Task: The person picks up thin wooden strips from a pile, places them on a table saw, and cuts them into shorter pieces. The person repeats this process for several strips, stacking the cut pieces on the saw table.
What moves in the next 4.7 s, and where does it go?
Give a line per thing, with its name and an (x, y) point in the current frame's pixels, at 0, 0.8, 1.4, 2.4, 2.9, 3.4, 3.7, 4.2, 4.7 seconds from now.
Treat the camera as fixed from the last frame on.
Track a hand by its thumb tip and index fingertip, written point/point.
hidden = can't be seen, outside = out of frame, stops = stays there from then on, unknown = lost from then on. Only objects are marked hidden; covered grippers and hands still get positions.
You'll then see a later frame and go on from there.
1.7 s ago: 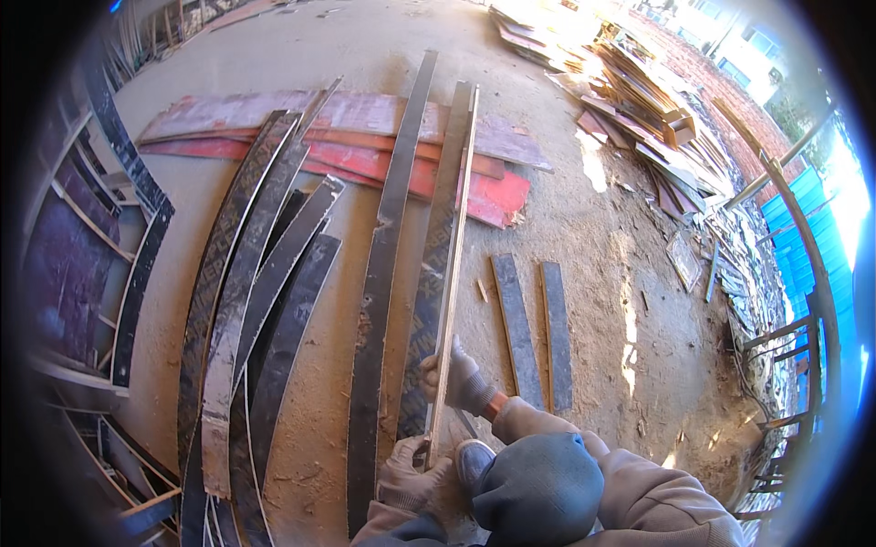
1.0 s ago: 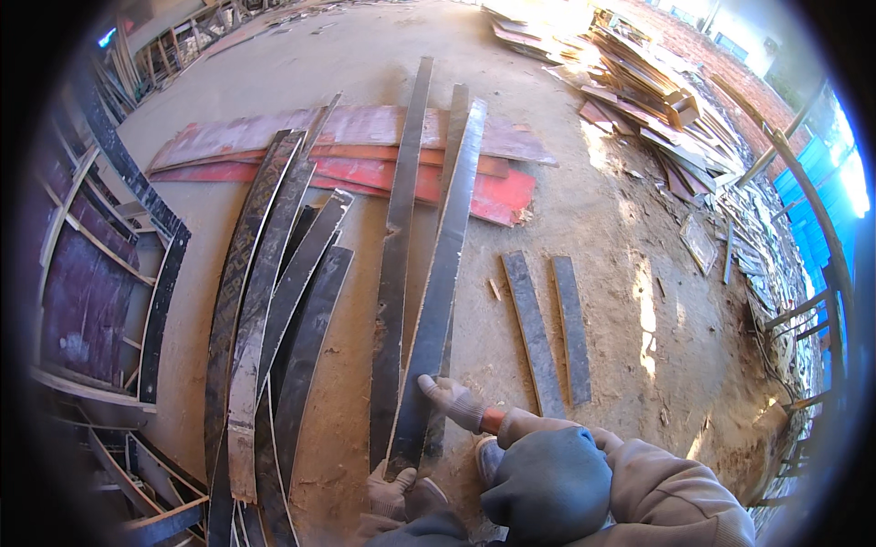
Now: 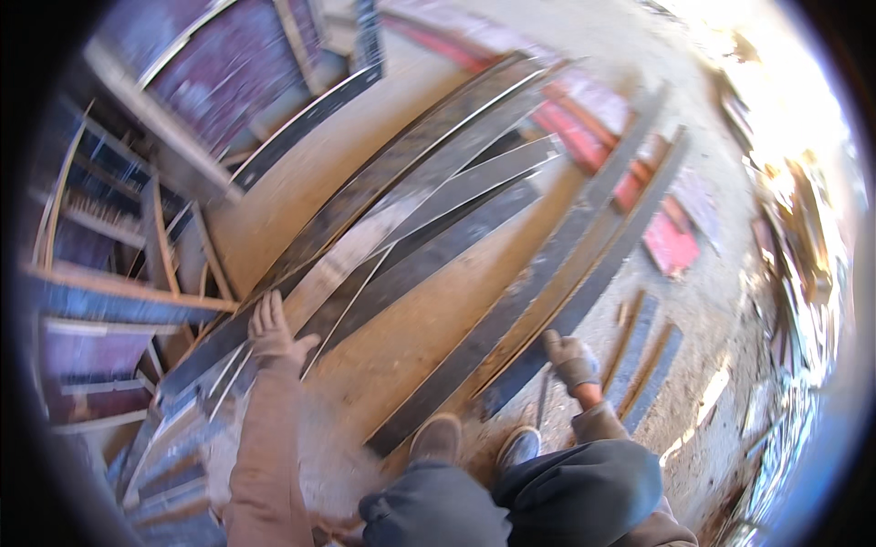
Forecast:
black strip with whitish worn end: (411, 191) (509, 229) stops
plain black plywood strip: (397, 230) (397, 230) (399, 260) (565, 319) (594, 294) (613, 266) stops
black strip with yellow lettering: (383, 185) (383, 185) (383, 185) (383, 185) (383, 185) (363, 194) (365, 203) (450, 258) (556, 291)
left hand: (314, 340)/(274, 291) (412, 407)/(384, 364) (249, 423)/(229, 412) (477, 421)/(471, 419) (401, 419)/(389, 396) (235, 386)/(211, 357) (242, 386)/(218, 366) (349, 487)/(324, 468) (406, 471)/(384, 439)
right hand: (550, 333)/(556, 354) (478, 327)/(475, 336) (451, 337)/(446, 335) (580, 291)/(590, 302) (562, 310)/(584, 294) (551, 295)/(572, 281) (490, 309)/(506, 297) (448, 307)/(430, 329) (563, 294)/(525, 295)

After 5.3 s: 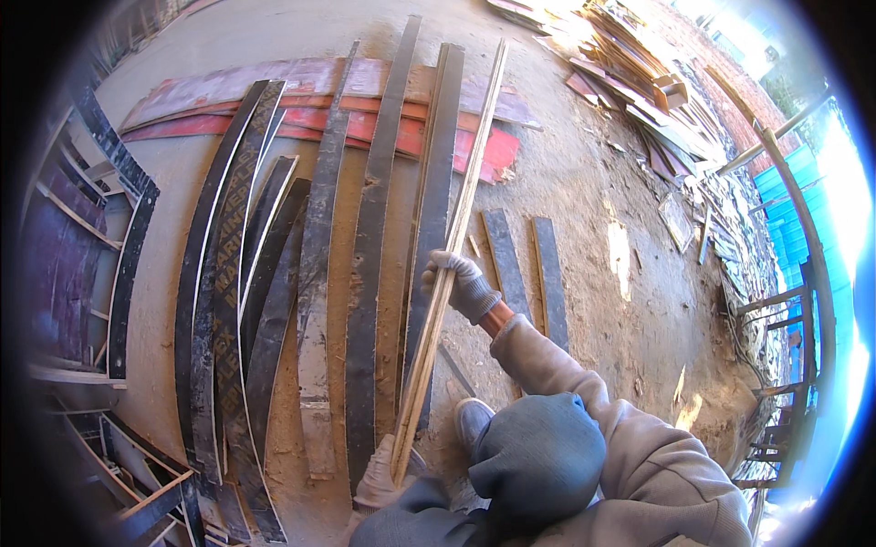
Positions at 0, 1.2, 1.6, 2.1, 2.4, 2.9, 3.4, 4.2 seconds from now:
black strip with yellow lettering: (446, 267) (482, 264) (491, 229) (454, 239) (456, 241) (446, 234) (451, 245) (452, 230)
black strip with yellow lettering: (230, 280) (230, 280) (230, 280) (230, 280) (230, 280) (230, 280) (163, 319) (215, 289)
black plywood strip with faint lettering: (452, 269) (487, 266) (496, 230) (455, 243) (458, 244) (455, 233) (458, 245) (462, 230)
left hand: (412, 478)/(384, 437) (440, 402)/(387, 375) (435, 390)/(390, 370) (431, 378)/(401, 364) (431, 382)/(398, 366) (282, 486)/(231, 483) (213, 492)/(195, 482) (284, 498)/(289, 486)
right hand: (436, 254)/(435, 260) (464, 299)/(472, 301) (474, 296)/(485, 300) (451, 285)/(460, 293) (453, 286)/(462, 293) (435, 302)/(450, 302) (440, 304)/(458, 303) (433, 308)/(445, 309)

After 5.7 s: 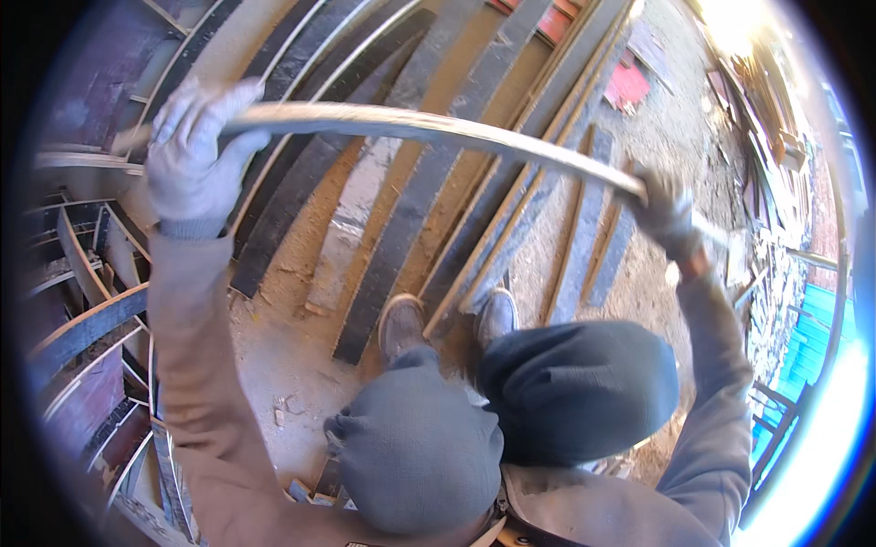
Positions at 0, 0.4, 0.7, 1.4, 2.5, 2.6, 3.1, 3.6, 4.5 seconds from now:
plain black plywood strip: (513, 157) (513, 157) (513, 157) (513, 157) (513, 157) (513, 157) (513, 157) (513, 157) (566, 110)
black strip with yellow lettering: (527, 191) (527, 191) (527, 191) (527, 191) (533, 172) (542, 166) (441, 62) (322, 64) (322, 64)
black strip with yellow lettering: (438, 130) (434, 118) (471, 138) (620, 138) (574, 173) (578, 172) (601, 149) (584, 155) (584, 171)
black plywood strip with faint lettering: (545, 202) (545, 202) (545, 202) (545, 202) (545, 202) (545, 202) (545, 202) (545, 202) (576, 153)
left hand: (253, 137)/(248, 89) (431, 84)/(421, 66) (487, 78)/(468, 84) (531, 243)/(519, 187) (446, 324)/(439, 312) (448, 326)/(441, 313) (377, 289)/(354, 235) (463, 252)/(440, 208) (475, 250)/(457, 193)
right hand: (613, 196)/(626, 179) (578, 285)/(576, 290) (586, 269)/(567, 302) (590, 266)/(599, 258) (513, 205)/(530, 217) (500, 206)/(512, 227) (502, 197)/(521, 183) (504, 230)/(553, 227) (555, 209)/(528, 219)

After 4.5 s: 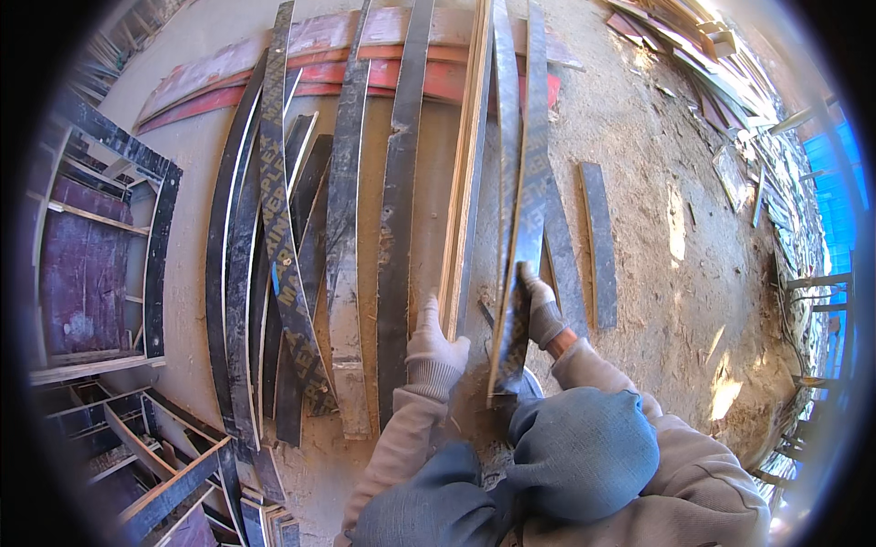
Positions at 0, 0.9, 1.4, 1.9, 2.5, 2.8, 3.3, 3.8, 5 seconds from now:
smooth black plywood strip: (467, 171) (483, 172) (466, 237) (472, 203) (626, 80) (836, 257) (849, 342) hidden hidden
dark worn plywood strip: (460, 171) (478, 171) (455, 237) (460, 203) (616, 77) (834, 256) (849, 340) hidden hidden
plain black plywood strip: (475, 171) (492, 169) (473, 237) (481, 205) (677, 23) hidden hidden hidden hidden
black strip with yellow lettering: (530, 212) (501, 194) (499, 259) (500, 226) (639, 104) (825, 264) (838, 350) hidden (837, 370)
black plywood strip with faint lettering: (508, 205) (502, 185) (484, 258) (496, 208) (691, 23) hidden hidden hidden hidden
left hand: (464, 339)/(425, 296) (517, 356)/(463, 302) (492, 282)/(445, 250) (504, 279)/(482, 242) (715, 338)/(673, 321) (702, 280)/(664, 362) unknown
right hand: (523, 262)/(505, 281) (512, 273)/(476, 286) (513, 213)/(495, 213) (503, 202)/(505, 187) (726, 269)/(736, 178) unknown

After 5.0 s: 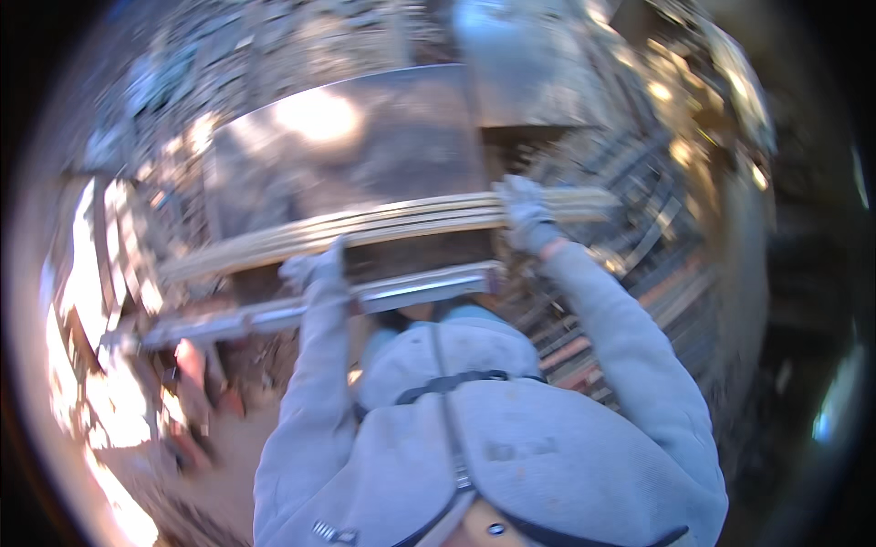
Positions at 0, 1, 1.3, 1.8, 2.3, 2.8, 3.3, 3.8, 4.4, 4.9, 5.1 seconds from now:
smooth black plywood strip: (404, 226) (362, 243) (368, 243) hidden hidden hidden hidden hidden hidden hidden hidden
dark worn plywood strip: (404, 232) (364, 250) (370, 249) (388, 251) (417, 232) (474, 383) (397, 458) (413, 511) (418, 441) stops
plain black plywood strip: (404, 220) (364, 232) (368, 233) hidden hidden hidden hidden hidden hidden hidden hidden
black strip with yellow lettering: (404, 208) (366, 198) (367, 196) (386, 196) (386, 196) hidden hidden hidden hidden hidden hidden
black plywood strip with faint lettering: (404, 213) (363, 221) (362, 218) (386, 219) hidden hidden hidden hidden hidden hidden hidden
left hand: (342, 243)/(290, 254) (344, 254)/(332, 231) (342, 255)/(327, 220) (333, 274)/(328, 230) (302, 254)/(299, 246) (411, 301)/(398, 289) (419, 419)/(456, 435) (462, 485)/(485, 503) (469, 422)/(479, 408) (526, 481)/(521, 475) (520, 479)/(515, 472)
right hand: (505, 225)/(501, 186) (462, 230)/(464, 222) (461, 225)/(463, 218) (450, 252)/(451, 226) (447, 236)/(453, 231) (427, 355)/(452, 342) (380, 462)/(392, 463) (382, 509)/(393, 513) (377, 486)/(373, 485) (420, 503)/(414, 500) (436, 509)/(429, 507)

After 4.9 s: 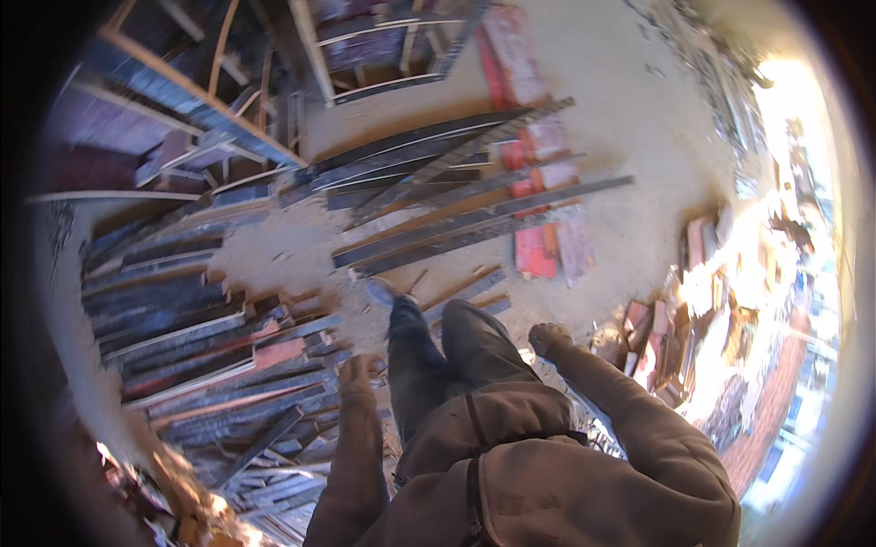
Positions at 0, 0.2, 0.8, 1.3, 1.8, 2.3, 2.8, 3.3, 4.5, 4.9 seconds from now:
dark gray plywood strip: hidden hidden hidden (148, 306) (148, 306) (148, 306) (148, 306) (180, 295) (109, 358) (138, 342)
left hand: (362, 358)/(370, 360) (374, 365)/(383, 374) (356, 378)/(349, 372) (273, 319)/(274, 317) (258, 306)/(257, 307) (235, 317)/(229, 323) (227, 322)/(222, 328) (237, 321)/(235, 328) (180, 343)/(188, 346) (179, 352)/(173, 374)
right hand: (533, 339)/(537, 339) (517, 323)/(524, 323) (478, 242)/(478, 237) (299, 228)/(305, 220) (241, 267)/(246, 259) (239, 290)/(240, 273) (240, 295)/(237, 274) (240, 282)/(235, 265) (176, 329)/(190, 327) (149, 334)/(171, 336)

